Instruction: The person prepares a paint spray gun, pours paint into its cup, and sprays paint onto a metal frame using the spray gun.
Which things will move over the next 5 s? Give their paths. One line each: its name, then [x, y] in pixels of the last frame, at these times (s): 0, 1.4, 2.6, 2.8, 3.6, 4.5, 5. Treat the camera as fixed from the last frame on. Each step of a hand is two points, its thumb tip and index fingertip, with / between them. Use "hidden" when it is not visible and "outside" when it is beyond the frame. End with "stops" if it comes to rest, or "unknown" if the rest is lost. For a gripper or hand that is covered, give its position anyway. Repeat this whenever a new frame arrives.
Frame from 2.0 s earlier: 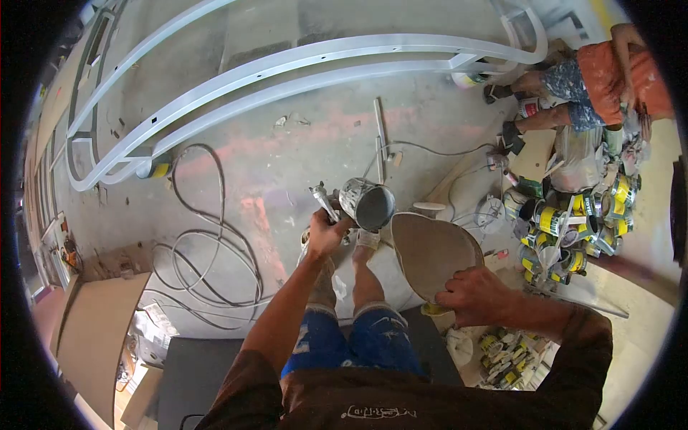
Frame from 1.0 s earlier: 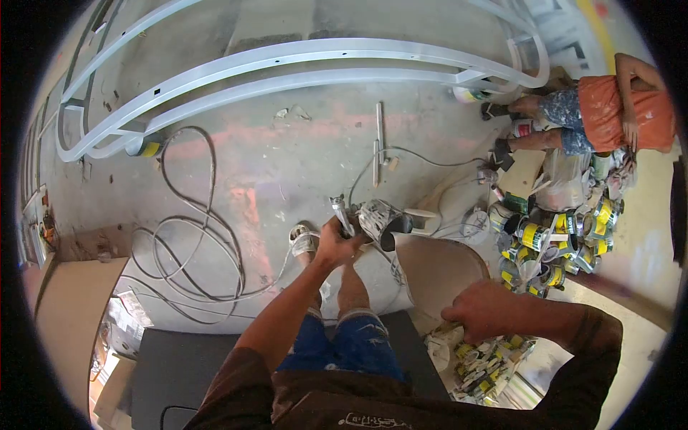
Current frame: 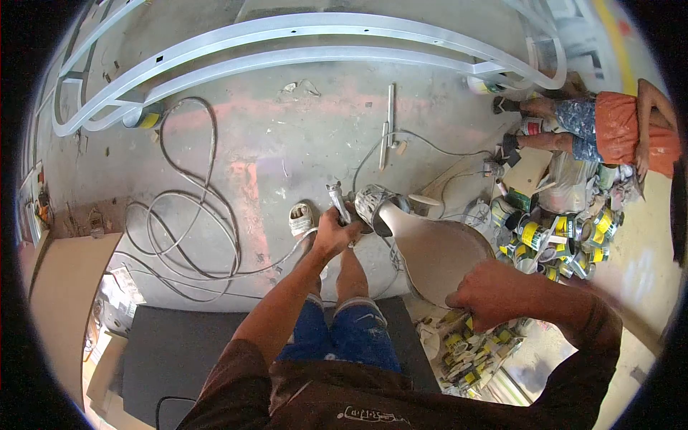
paint spray gun with cup: [359, 205] [262, 183] [251, 208] [252, 202] [277, 249] [510, 323] [490, 321]
yellow and green paint can with spout: [439, 258] [336, 164] [278, 116] stops
left hand: [356, 224]/[357, 215] [261, 200]/[270, 200] [252, 215]/[264, 208] [249, 214]/[263, 206] [270, 264]/[275, 257] [442, 304]/[436, 294] [432, 272]/[430, 265]
right hand: [479, 321]/[468, 305] [366, 210]/[355, 202] [286, 135]/[286, 133] [276, 145]/[283, 138] [301, 301]/[292, 269] [542, 412]/[587, 376] [523, 412]/[553, 403]

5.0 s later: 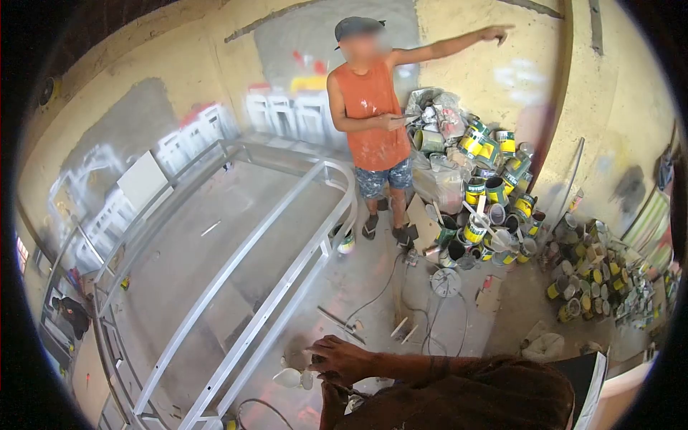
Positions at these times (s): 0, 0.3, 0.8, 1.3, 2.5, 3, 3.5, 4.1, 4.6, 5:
paint spray gun with cup: [321, 367] [333, 369] [336, 369] [334, 372] [342, 376] [340, 378] [340, 379] [344, 381] [350, 378] [349, 352]
left hand: [326, 371]/[333, 369] [332, 367]/[339, 365] [338, 367]/[345, 366] [340, 372]/[346, 371] [347, 380]/[353, 380] [348, 382]/[354, 383] [349, 383]/[355, 384] [352, 384]/[357, 385] [354, 385]/[360, 386] [358, 366]/[362, 366]
right hand: [323, 379]/[311, 368] [335, 376]/[324, 367] [339, 372]/[328, 364] [337, 373]/[328, 367] [345, 382]/[335, 374] [345, 383]/[337, 375] [345, 383]/[337, 375] [350, 386]/[340, 378] [356, 385]/[337, 376] [386, 352]/[378, 346]

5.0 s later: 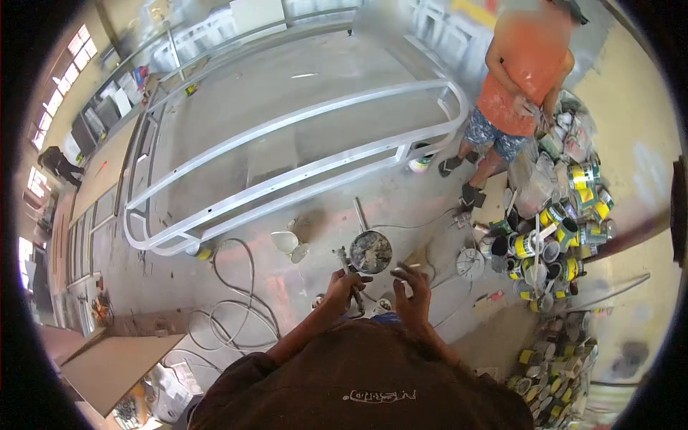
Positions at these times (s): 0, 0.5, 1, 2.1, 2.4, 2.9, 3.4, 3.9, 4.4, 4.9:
paint spray gun with cup: [362, 259] [415, 256] [442, 262] [513, 127] [514, 126] [484, 129] [465, 140] [480, 147] [499, 154] [478, 125]
long grey air hose: [237, 317] [237, 317] [237, 317] [376, 260] [377, 266] [297, 283] [283, 280] [388, 242] [415, 238] [441, 211]
left hand: [359, 278]/[362, 281] [412, 279]/[409, 274] [442, 284]/[425, 261] [368, 264]/[357, 266] [368, 274]/[358, 285] [410, 274]/[406, 285] [396, 268]/[390, 276] [384, 260]/[377, 262] [427, 239]/[428, 232] [459, 195]/[457, 199]
right hand: [394, 286]/[393, 274] [393, 305]/[400, 278] [422, 289]/[420, 278] [486, 148]/[487, 147] [488, 149]/[488, 158] [484, 143]/[482, 141] [462, 156]/[461, 152] [473, 161]/[473, 158] [494, 163]/[494, 162] [473, 132]/[473, 133]

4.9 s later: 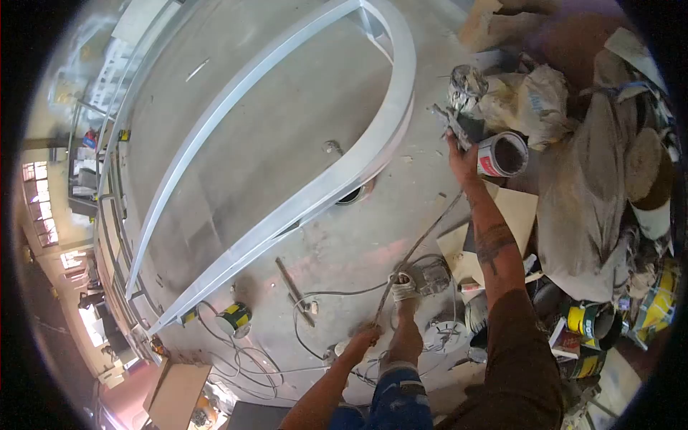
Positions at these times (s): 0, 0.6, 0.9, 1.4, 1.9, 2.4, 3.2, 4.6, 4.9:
paint spray gun with cup: [461, 104] [455, 73] [449, 77] [468, 75] [456, 75] [447, 79] [461, 65] [376, 236] [335, 265]
long grey air hose: [387, 292] [393, 286] [401, 282] [396, 276] [401, 276] [408, 281] [416, 293] [365, 378] [348, 383]
left hand: [379, 334]/[379, 335] [391, 324]/[393, 322] [396, 323]/[398, 321] [395, 310]/[398, 306] [399, 309]/[400, 307] [402, 313]/[404, 309] [405, 325]/[406, 320] [335, 401]/[337, 402] [318, 406]/[320, 407]
right hand: [447, 134]/[448, 133] [438, 87]/[439, 88] [435, 98]/[435, 104] [446, 90]/[445, 92] [439, 97]/[439, 100] [436, 103]/[438, 102] [452, 89]/[454, 89] [378, 272]/[386, 266] [339, 297]/[346, 290]

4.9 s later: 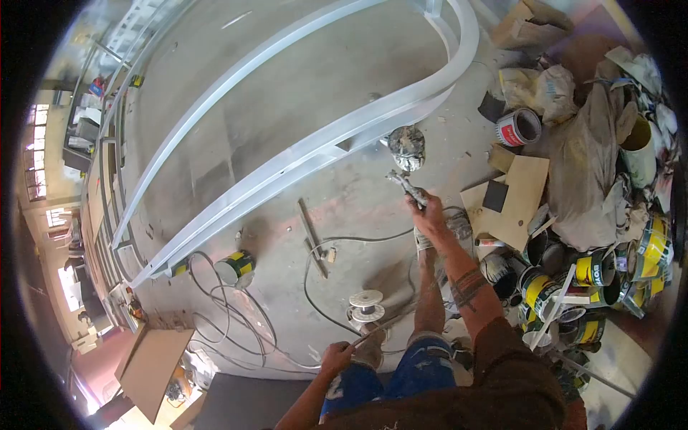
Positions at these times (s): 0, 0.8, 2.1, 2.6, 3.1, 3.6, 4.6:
paint spray gun with cup: [406, 166] [497, 97] [512, 49] [499, 113] [506, 136] [547, 70] [458, 173]
long grey air hose: [376, 328] [439, 287] [456, 240] [463, 272] [466, 278] [463, 247] [415, 285]
left hand: [353, 347]/[352, 351] [421, 309]/[416, 314] [445, 266]/[440, 271] [451, 286]/[443, 292] [452, 287]/[442, 289] [455, 264]/[448, 269] [404, 279]/[396, 281]
right hand: [407, 197]/[411, 194] [490, 119]/[493, 121] [501, 62]/[502, 66] [504, 138]/[504, 137] [515, 163]/[512, 157] [538, 88]/[537, 91] [476, 207]/[476, 191]

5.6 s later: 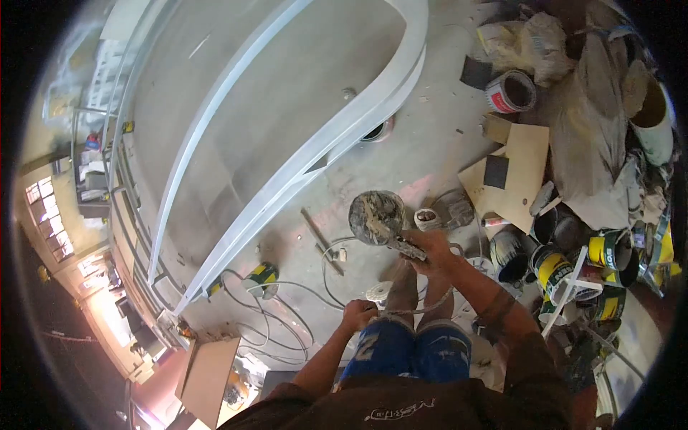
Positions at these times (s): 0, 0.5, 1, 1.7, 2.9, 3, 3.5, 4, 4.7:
paint spray gun with cup: [386, 228] [540, 128] [595, 155] [547, 40] outside outside outside outside outside
long grey air hose: [398, 312] [411, 315] [383, 335] [424, 303] [534, 124] [530, 117] [523, 78] [512, 99] [492, 100]
left hand: [377, 314]/[376, 314] [390, 330]/[389, 324] [359, 351]/[359, 349] [373, 367]/[391, 364] [528, 145]/[529, 164] [528, 138]/[532, 157] [525, 91]/[529, 108] [499, 107]/[504, 130] [472, 115]/[482, 139]
right hand: [405, 255]/[403, 237] [513, 169]/[517, 165] [571, 176]/[577, 158] [567, 67]/[559, 60] outside outside outside outside outside

